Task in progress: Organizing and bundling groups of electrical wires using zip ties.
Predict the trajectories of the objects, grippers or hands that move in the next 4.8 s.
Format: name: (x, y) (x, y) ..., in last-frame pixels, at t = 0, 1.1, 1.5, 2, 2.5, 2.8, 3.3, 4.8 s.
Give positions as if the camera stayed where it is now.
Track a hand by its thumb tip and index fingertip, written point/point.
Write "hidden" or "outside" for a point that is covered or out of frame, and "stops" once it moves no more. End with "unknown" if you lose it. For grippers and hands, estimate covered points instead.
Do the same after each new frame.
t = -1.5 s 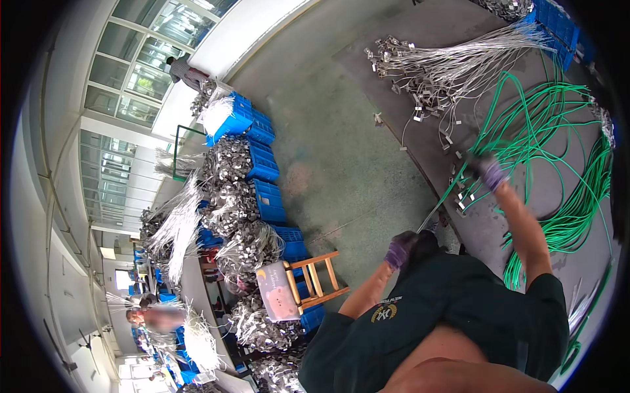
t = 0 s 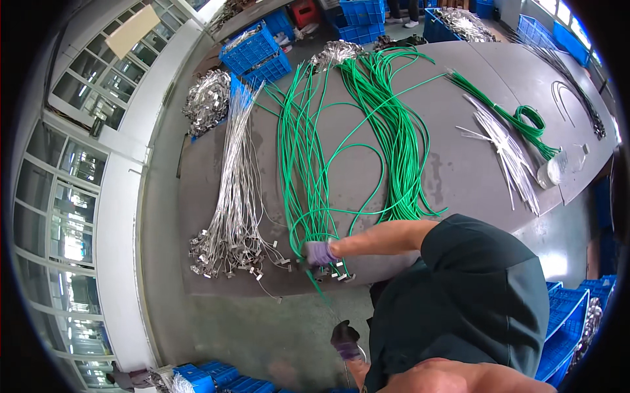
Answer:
pair of green sleeves: (297, 246) (298, 208) (310, 228) (324, 234) (315, 241) (319, 248) (315, 250) (324, 249)
pair of silver wires with metal clips: (336, 318) (334, 292) (336, 291) (339, 289) (336, 288) (332, 285) (331, 284) (337, 276)
left hand: (344, 325)/(349, 324) (343, 307)/(346, 308) (341, 304)/(349, 304) (341, 298)/(345, 300) (332, 300)/(339, 301) (328, 297)/(331, 301) (330, 286)/(327, 303) (335, 278)/(339, 274)
right hand: (305, 267)/(309, 261) (294, 220)/(306, 222) (304, 245)/(316, 243) (325, 250)/(318, 250) (310, 242)/(317, 245) (316, 255)/(328, 254) (313, 255)/(322, 256) (321, 253)/(328, 255)

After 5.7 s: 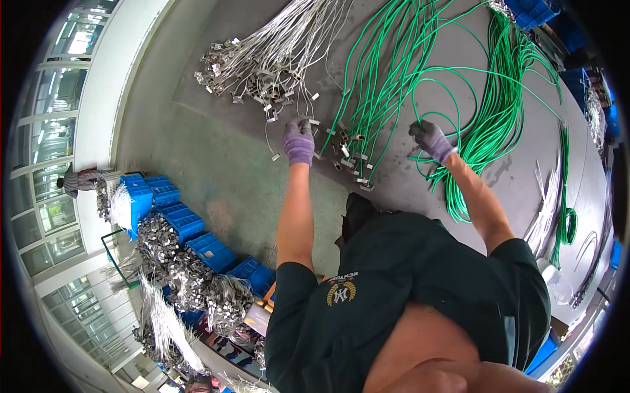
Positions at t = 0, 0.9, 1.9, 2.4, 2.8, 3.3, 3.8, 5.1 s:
pair of green sleeves: (433, 81) (372, 78) (356, 61) (367, 68) (399, 65) (368, 92) (387, 88) (402, 58)
pair of silver wires with metal clips: hidden hidden (298, 78) (292, 180) (308, 196) (312, 209) (306, 178) (331, 171)
left hand: (307, 122)/(302, 120) (293, 107)/(289, 106) (285, 125)/(283, 124) (295, 289)/(293, 285) (317, 293)/(314, 287) (330, 288)/(330, 284) (326, 244)/(331, 242) (333, 244)/(336, 242)
right hand: (413, 130)/(410, 132) (341, 90)/(339, 86) (301, 116)/(299, 122) (295, 117)/(296, 115) (314, 96)/(314, 96) (293, 144)/(292, 151) (315, 102)/(315, 111) (327, 63)/(324, 72)

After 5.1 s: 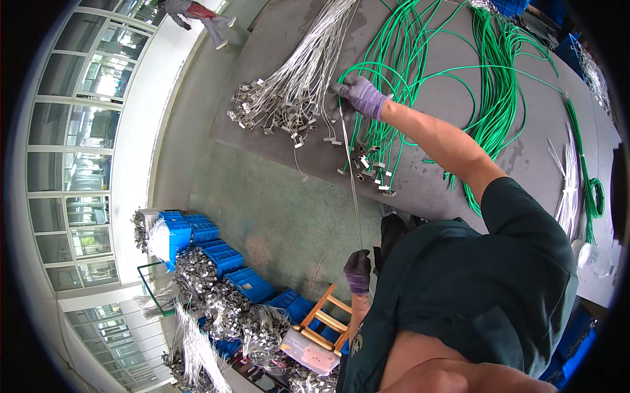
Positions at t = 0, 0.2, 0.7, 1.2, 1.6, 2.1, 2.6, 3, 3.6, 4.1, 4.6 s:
pair of green sleeves: (392, 70) (392, 70) (395, 66) (398, 81) (369, 92) (343, 55) (339, 96) (355, 113) (361, 93) (362, 92) (253, 104)
pair of silver wires with metal clips: (352, 179) (353, 179) (357, 179) (356, 182) (363, 227) (357, 229) (356, 222) (358, 231) (360, 203) (337, 234) (301, 255)
left hand: (363, 252)/(367, 252) (363, 252)/(368, 253) (366, 251)/(370, 252) (365, 250)/(369, 250) (365, 250)/(370, 251) (359, 247)/(364, 246) (361, 245)/(366, 242) (363, 244)/(365, 241) (361, 244)/(362, 240) (337, 267)/(342, 266) (325, 270)/(332, 265)
right hand: (333, 85)/(333, 93) (334, 88)/(333, 98) (340, 91)/(338, 99) (340, 108)/(342, 114) (359, 197)/(363, 195) (359, 177)/(356, 174) (349, 171)/(351, 166) (356, 186)/(356, 183) (365, 135)/(370, 136) (341, 170)/(349, 174) (264, 207)/(271, 199)

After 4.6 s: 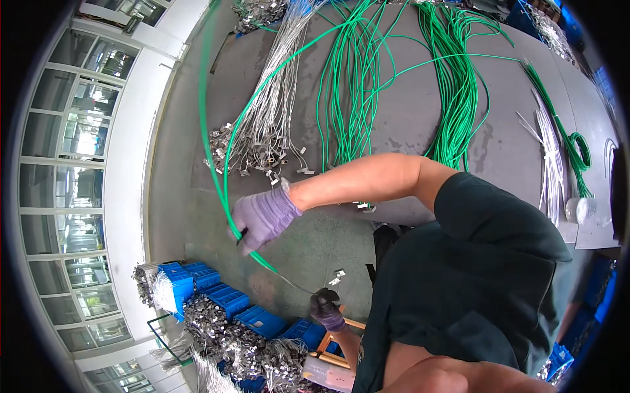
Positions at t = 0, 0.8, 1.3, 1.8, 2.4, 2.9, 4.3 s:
pair of green sleeves: (219, 157) (337, 171) (398, 120) (375, 129) (357, 156) (334, 140) (337, 172)
pair of silver wires with metal clips: (297, 286) (357, 295) (366, 274) (366, 238) (355, 238) (345, 225) (343, 235)
left hand: (323, 295)/(329, 290) (348, 264)/(350, 258) (362, 277)/(364, 274) (364, 233)/(366, 232) (357, 248)/(360, 248) (349, 246)/(351, 243) (340, 240)/(350, 245)
right hand: (248, 251)/(253, 241) (340, 247)/(348, 247) (405, 57)/(396, 56) (372, 141)/(365, 134) (353, 168)/(359, 173) (328, 140)/(340, 141) (332, 184)/(340, 188)

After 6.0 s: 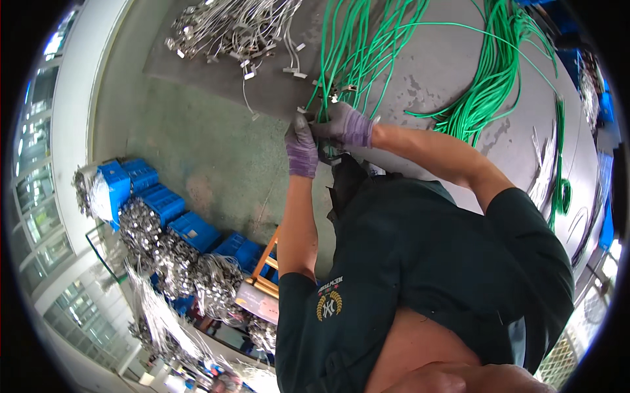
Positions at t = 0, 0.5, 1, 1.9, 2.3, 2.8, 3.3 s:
pair of green sleeves: hidden hidden (476, 132) (477, 167) (442, 149) (494, 141) (420, 19)
left hand: (297, 116)/(311, 118) (330, 102)/(324, 78) (310, 96)/(301, 81) (422, 143)/(424, 135) (425, 150)/(422, 148) (273, 187)/(274, 184) (382, 55)/(384, 58)
right hand: (318, 129)/(320, 124) (359, 90)/(360, 83) (478, 139)/(478, 141) (470, 181)/(467, 180) (448, 155)/(439, 151) (577, 146)/(575, 131) (477, 59)/(475, 46)

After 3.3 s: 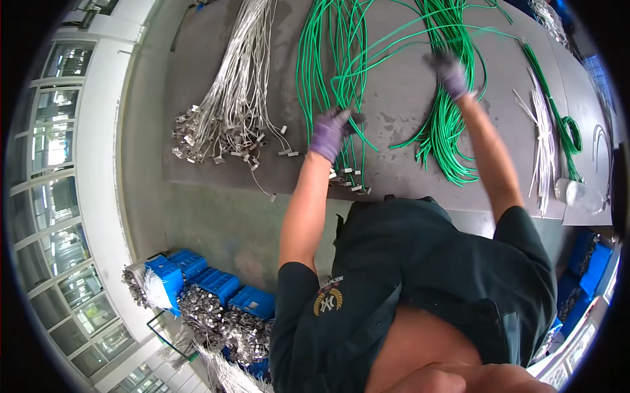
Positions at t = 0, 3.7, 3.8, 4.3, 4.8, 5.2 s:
pair of green sleeves: (369, 61) (383, 58) (375, 61) (367, 77) (370, 56) (364, 59)
pair of silver wires with metal clips: hidden (315, 166) (313, 171) (309, 178) (324, 178) (322, 183)
left hand: (352, 110)/(355, 111) (331, 266)/(329, 259) (333, 264)/(335, 260) (324, 220)/(327, 218) (336, 229)/(339, 229) (335, 233)/(338, 233)
right hand: (439, 63)/(432, 52) (323, 70)/(322, 68) (310, 78)/(305, 81) (299, 125)/(296, 126) (299, 75)/(299, 82) (295, 86)/(297, 93)

